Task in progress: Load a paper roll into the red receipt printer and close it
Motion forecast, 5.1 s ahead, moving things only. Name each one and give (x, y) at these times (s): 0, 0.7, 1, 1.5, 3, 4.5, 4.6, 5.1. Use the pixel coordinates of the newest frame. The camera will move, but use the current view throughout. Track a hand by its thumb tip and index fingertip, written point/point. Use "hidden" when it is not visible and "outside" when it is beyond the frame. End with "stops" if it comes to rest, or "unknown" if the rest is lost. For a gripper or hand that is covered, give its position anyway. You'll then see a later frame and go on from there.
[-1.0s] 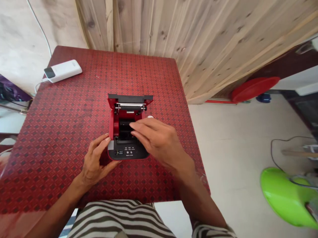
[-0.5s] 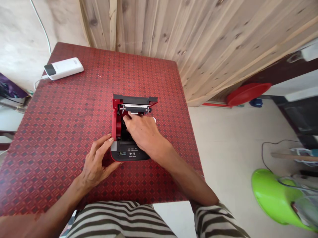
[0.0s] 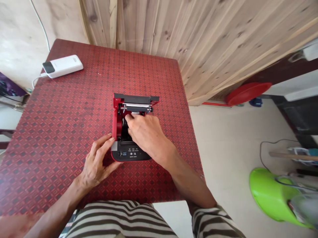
black paper roll with white end: (128, 126) (172, 146) (155, 147) stops
black paper roll with white end: (154, 120) (154, 120) (154, 120) (154, 120) (127, 128) hidden hidden hidden
left hand: (120, 157)/(112, 139) (120, 156)/(113, 139) (119, 155)/(111, 139) (120, 156)/(112, 138) (121, 157)/(113, 137) (127, 168)/(129, 134) (126, 164)/(128, 134) (132, 172)/(131, 125)
right hand: (131, 123)/(128, 122) (167, 151)/(169, 142) (154, 152)/(153, 144) (155, 128)/(156, 114) (132, 124)/(128, 127) (145, 155)/(146, 150) (153, 151)/(152, 148) (150, 146)/(150, 142)

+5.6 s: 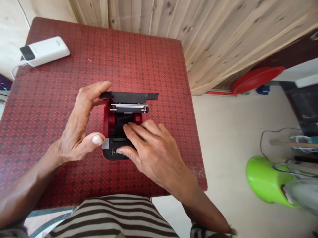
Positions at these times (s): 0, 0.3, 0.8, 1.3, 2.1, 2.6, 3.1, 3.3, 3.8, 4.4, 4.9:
black paper roll with white end: (123, 123) (124, 122) (124, 127) hidden hidden hidden hidden (125, 128) (121, 122) (130, 124) (148, 115)
right hand: (118, 147)/(124, 132) (121, 142)/(124, 142) (132, 138)/(126, 140) (133, 151)/(128, 144) (157, 114)/(153, 114) (157, 113)/(153, 114) (157, 114)/(153, 114) (157, 114)/(153, 114) (126, 124)/(120, 121) (133, 127)/(130, 120) (144, 119)/(144, 112)

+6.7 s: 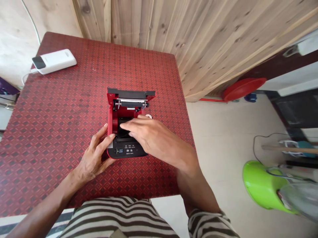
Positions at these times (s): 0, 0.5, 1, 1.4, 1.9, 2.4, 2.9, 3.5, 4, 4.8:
red and black receipt printer: (128, 128) (128, 128) (129, 129) (128, 130) (128, 130) (128, 133) (130, 135) (130, 136) (130, 134) (128, 133)
black paper roll with white end: (125, 125) (126, 126) hidden hidden hidden hidden hidden hidden (128, 131) (128, 130)
left hand: (115, 153)/(112, 135) (104, 141)/(95, 105) (122, 161)/(124, 120) (121, 159)/(125, 128) (121, 157)/(124, 131) (123, 160)/(106, 130) (121, 160)/(108, 135) (115, 159)/(112, 146) (116, 160)/(113, 147) (120, 157)/(118, 140)
right hand: (129, 130)/(121, 132) (131, 132)/(128, 137) (135, 148)/(127, 146) (135, 148)/(126, 144) (153, 150)/(149, 141) (149, 157)/(145, 145) (150, 158)/(148, 145) (164, 147)/(159, 142) (156, 145)/(152, 142) (133, 131)/(127, 127)

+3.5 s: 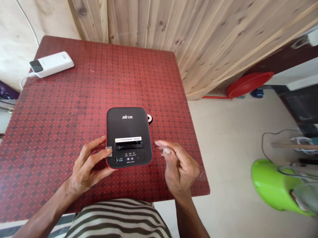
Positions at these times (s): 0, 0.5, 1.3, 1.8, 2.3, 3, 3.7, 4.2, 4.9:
black paper roll with white end: hidden (125, 134) (126, 132) (162, 131) (155, 145) stops
black paper roll with white end: (150, 119) (150, 119) (150, 119) (150, 119) (150, 119) (178, 110) (123, 131) (123, 133) hidden
left hand: (113, 163)/(109, 149) (114, 163)/(110, 150) (119, 159)/(116, 143) (120, 159)/(115, 143) (119, 157)/(116, 143) (120, 159)/(115, 142) (121, 163)/(108, 139) (118, 170)/(104, 135) (122, 171)/(118, 122)
right hand: (164, 149)/(158, 143) (155, 148)/(150, 145) (130, 133)/(125, 129) (159, 136)/(160, 128) (160, 145)/(157, 133) (167, 119)/(167, 107) (127, 126)/(125, 130) (126, 142)/(121, 138) (138, 152)/(128, 149)

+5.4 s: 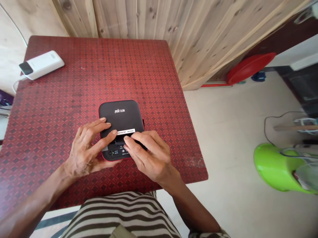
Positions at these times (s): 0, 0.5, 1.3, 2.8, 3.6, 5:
red and black receipt printer: (122, 130) (123, 131) (121, 130) (121, 130) (120, 125) (118, 124)
black paper roll with white end: (150, 137) (150, 137) (150, 137) (150, 137) hidden (146, 146)
black paper roll with white end: hidden hidden hidden hidden (116, 124) (141, 110)
left hand: (119, 157)/(118, 134) (115, 155)/(100, 133) (112, 154)/(103, 139) (111, 155)/(102, 141) (112, 153)/(103, 142) (113, 152)/(104, 138)
right hand: (130, 145)/(123, 140) (133, 156)/(146, 137) (144, 152)/(158, 135) (157, 135)/(151, 126) (116, 117)/(113, 122) (142, 152)/(143, 141)

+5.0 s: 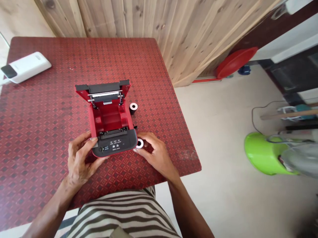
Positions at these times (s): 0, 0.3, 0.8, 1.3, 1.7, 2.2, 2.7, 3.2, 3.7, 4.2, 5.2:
red and black receipt printer: (111, 124) (112, 123) (113, 124) (114, 124) (113, 125) (105, 124) (112, 127) (113, 127) (112, 126) (114, 126) (113, 124)
black paper roll with white end: (139, 143) (160, 157) (112, 124) (112, 124) (109, 123) (110, 123) hidden hidden hidden hidden (110, 121)
left hand: (108, 152)/(96, 139) (107, 152)/(96, 138) (107, 155)/(97, 140) (106, 155)/(97, 139) (107, 155)/(97, 140) (97, 126)/(78, 77) (115, 160)/(107, 129) (114, 152)/(108, 130) (104, 154)/(95, 144) (105, 153)/(95, 143) (105, 155)/(94, 140)
right hand: (137, 150)/(137, 139) (152, 169)/(143, 149) (112, 126)/(109, 126) (110, 120)/(108, 123) (112, 138)/(100, 139) (115, 138)/(113, 139) (120, 147)/(116, 146) (144, 127)/(139, 123) (147, 114)/(143, 121) (146, 116)/(143, 119) (111, 113)/(107, 114)

